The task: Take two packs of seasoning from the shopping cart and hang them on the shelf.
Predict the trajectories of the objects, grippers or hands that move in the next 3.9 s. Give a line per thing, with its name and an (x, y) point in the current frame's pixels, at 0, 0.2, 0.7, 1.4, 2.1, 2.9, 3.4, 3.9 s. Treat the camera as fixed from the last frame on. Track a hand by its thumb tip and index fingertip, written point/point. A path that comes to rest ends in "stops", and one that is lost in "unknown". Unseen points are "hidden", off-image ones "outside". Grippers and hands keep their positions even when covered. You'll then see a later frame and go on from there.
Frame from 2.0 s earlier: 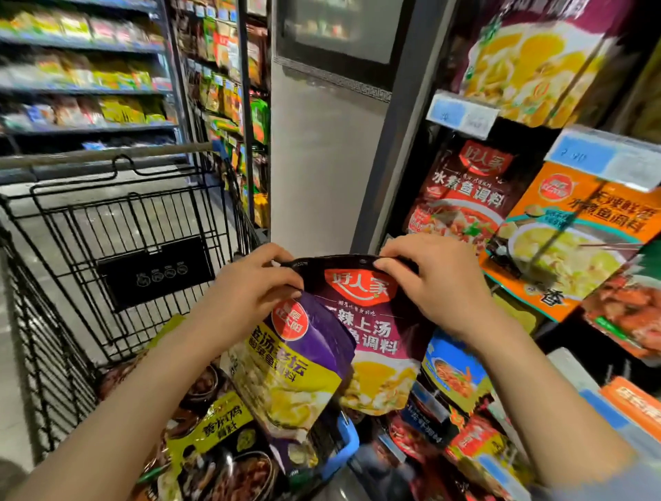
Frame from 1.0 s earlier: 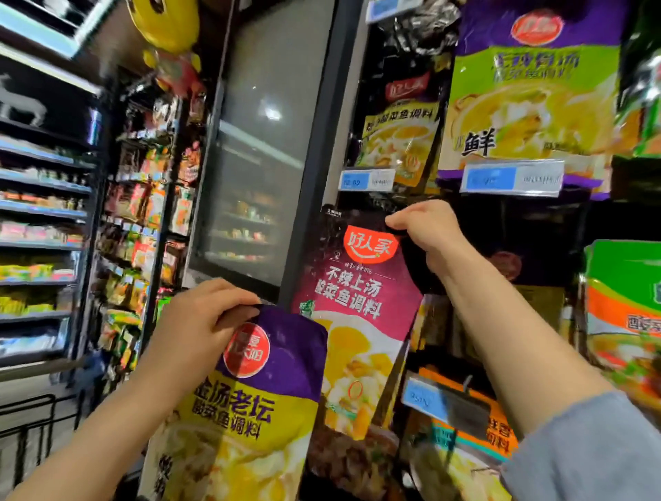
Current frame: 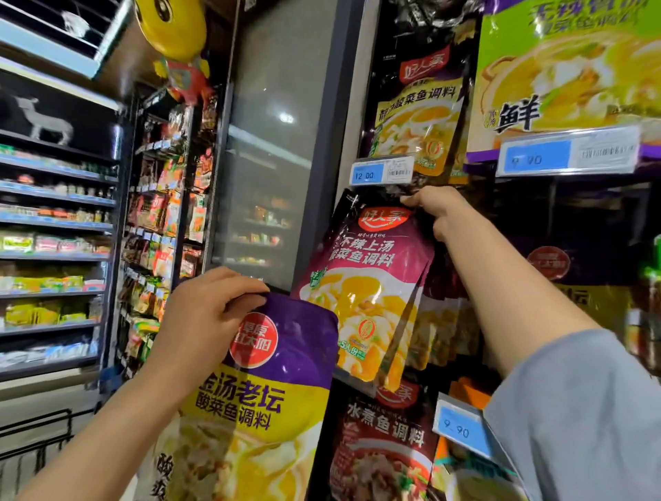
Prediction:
maroon pickled fish seasoning pack: (367, 287) (381, 282) (396, 288) (406, 302) stops
purple and yellow fish seasoning pack: (243, 408) (244, 408) (268, 463) outside outside (625, 471) (523, 334) (522, 331)
left hand: (261, 299)/(268, 291) (263, 299)/(271, 290) (280, 322)/(286, 310) (291, 367)/(303, 355) (611, 426)/(617, 399) (514, 223)/(506, 194) (475, 177)/(447, 161) (470, 193)/(459, 188)
right hand: (392, 203)/(402, 198) (407, 204)/(421, 201) (364, 316)/(364, 264) (357, 294)/(361, 273) outside/(655, 416) outside (590, 192)/(642, 156) (583, 189)/(644, 162)

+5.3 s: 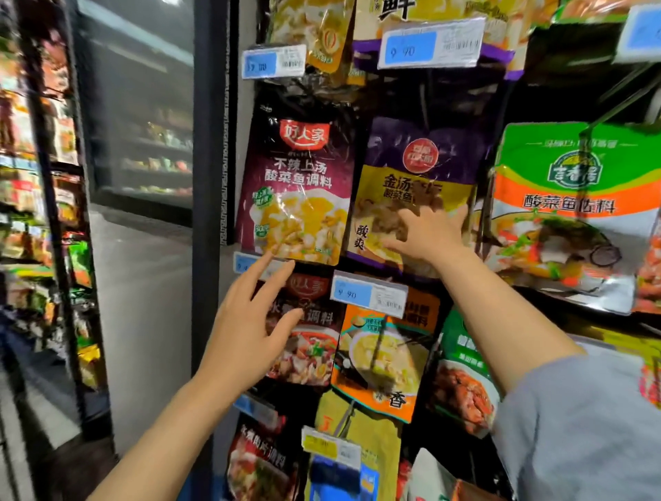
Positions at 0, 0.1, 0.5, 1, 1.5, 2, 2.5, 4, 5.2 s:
purple and yellow fish seasoning pack: (411, 196) (411, 198) (408, 216) hidden hidden hidden hidden hidden hidden
left hand: (302, 309)/(294, 255) (300, 316)/(291, 263) (269, 349)/(274, 334) outside unknown
right hand: (384, 239)/(400, 210) (388, 240)/(400, 210) (299, 296)/(297, 283) outside outside outside outside outside outside

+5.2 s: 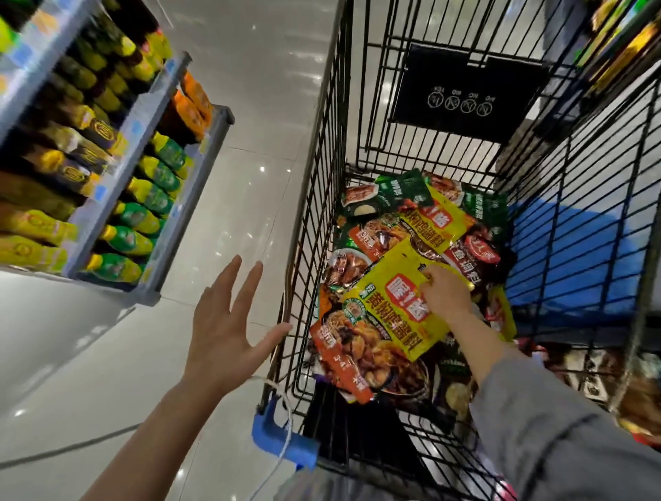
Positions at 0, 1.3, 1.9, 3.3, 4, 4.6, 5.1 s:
yellow and orange braised chicken sauce pack: (380, 322) (384, 302) (384, 302) hidden hidden hidden hidden
yellow and orange braised chicken sauce pack: (413, 225) (436, 211) (421, 284) (375, 330) stops
dark green sweet and sour rib seasoning pack: (384, 194) (384, 194) (384, 194) (401, 172) (446, 372) (441, 384) (441, 384)
left hand: (289, 320)/(260, 259) (328, 277)/(319, 230) (332, 278)/(321, 229) (330, 279)/(319, 233) (338, 288)/(345, 241) (337, 286)/(340, 245) (350, 317)/(379, 279)
right hand: (423, 285)/(424, 271) (470, 215)/(465, 223) (465, 285)/(458, 299) (429, 177)/(431, 169) (501, 337)/(492, 303) (453, 340)/(459, 306) (486, 334)/(480, 328)

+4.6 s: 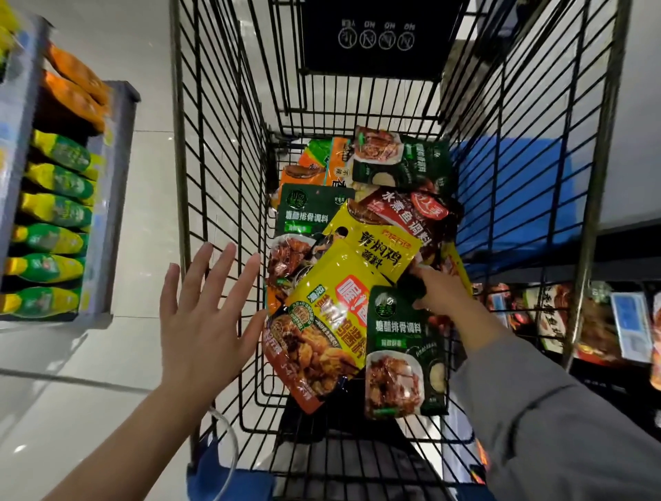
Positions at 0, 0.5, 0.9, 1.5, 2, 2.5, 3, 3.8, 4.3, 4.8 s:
yellow and orange braised chicken sauce pack: (322, 325) (322, 325) (330, 331) (317, 332) (380, 277) outside hidden hidden hidden hidden
dark green sweet and sour rib seasoning pack: (406, 353) (406, 353) (400, 366) (403, 365) (561, 352) hidden hidden hidden hidden hidden
left hand: (261, 300)/(251, 254) (286, 329)/(309, 281) (364, 282)/(378, 254) (342, 288)/(347, 280) (361, 262)/(380, 257) unknown
right hand: (412, 308)/(415, 270) (440, 306)/(434, 298) (459, 354)/(442, 333) (460, 358)/(444, 337) outside unknown

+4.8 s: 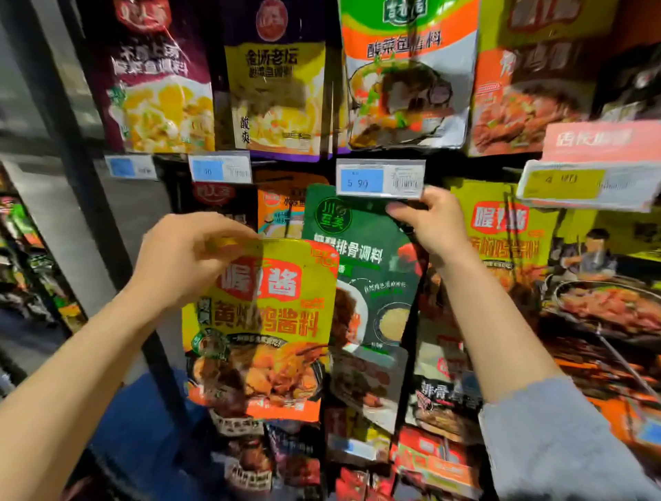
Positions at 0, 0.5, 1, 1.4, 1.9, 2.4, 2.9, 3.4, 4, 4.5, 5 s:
yellow and orange braised chicken sauce pack: (262, 325) (306, 341) (312, 365) (308, 369) (314, 361) (303, 370) (276, 366) (287, 343) (323, 378) (463, 380) (530, 319)
dark green sweet and sour rib seasoning pack: (362, 271) (363, 260) (362, 260) (364, 263) (380, 254) (371, 245) (382, 238) (367, 234) stops
left hand: (238, 246)/(254, 234) (284, 272)/(291, 255) (275, 287)/(288, 269) (274, 292)/(287, 274) (276, 298)/(294, 279) (269, 301)/(283, 285) (250, 299)/(261, 277) (270, 276)/(267, 245) (295, 279)/(292, 256) (430, 272)/(424, 247) (480, 225)/(457, 205)
right hand: (386, 208)/(388, 181) (384, 199)/(384, 176) (382, 192)/(375, 175) (386, 196)/(389, 186) (397, 198)/(415, 201) (376, 259)/(388, 226) (346, 264)/(345, 252) (311, 260)/(309, 261) (393, 297)/(398, 297) (556, 288)/(574, 288) (582, 230)/(604, 215)

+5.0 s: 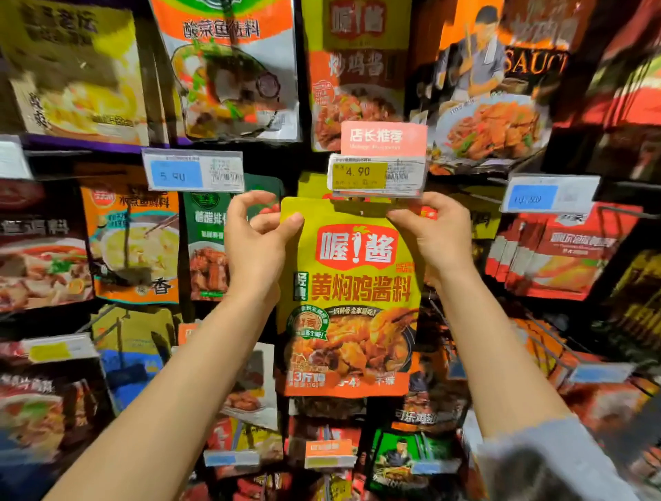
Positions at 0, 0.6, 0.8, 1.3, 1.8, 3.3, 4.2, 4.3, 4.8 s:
yellow and orange braised chicken sauce pack: (351, 297) (361, 283) (362, 281) (351, 282) (354, 274) hidden hidden hidden hidden
left hand: (303, 216)/(276, 197) (310, 200)/(304, 194) (305, 197)/(304, 184) (303, 204)/(300, 185) (318, 277)/(302, 244) outside unknown
right hand: (386, 215)/(397, 201) (385, 200)/(393, 186) (388, 198)/(394, 187) (381, 200)/(379, 194) (353, 277)/(363, 237) outside outside outside outside

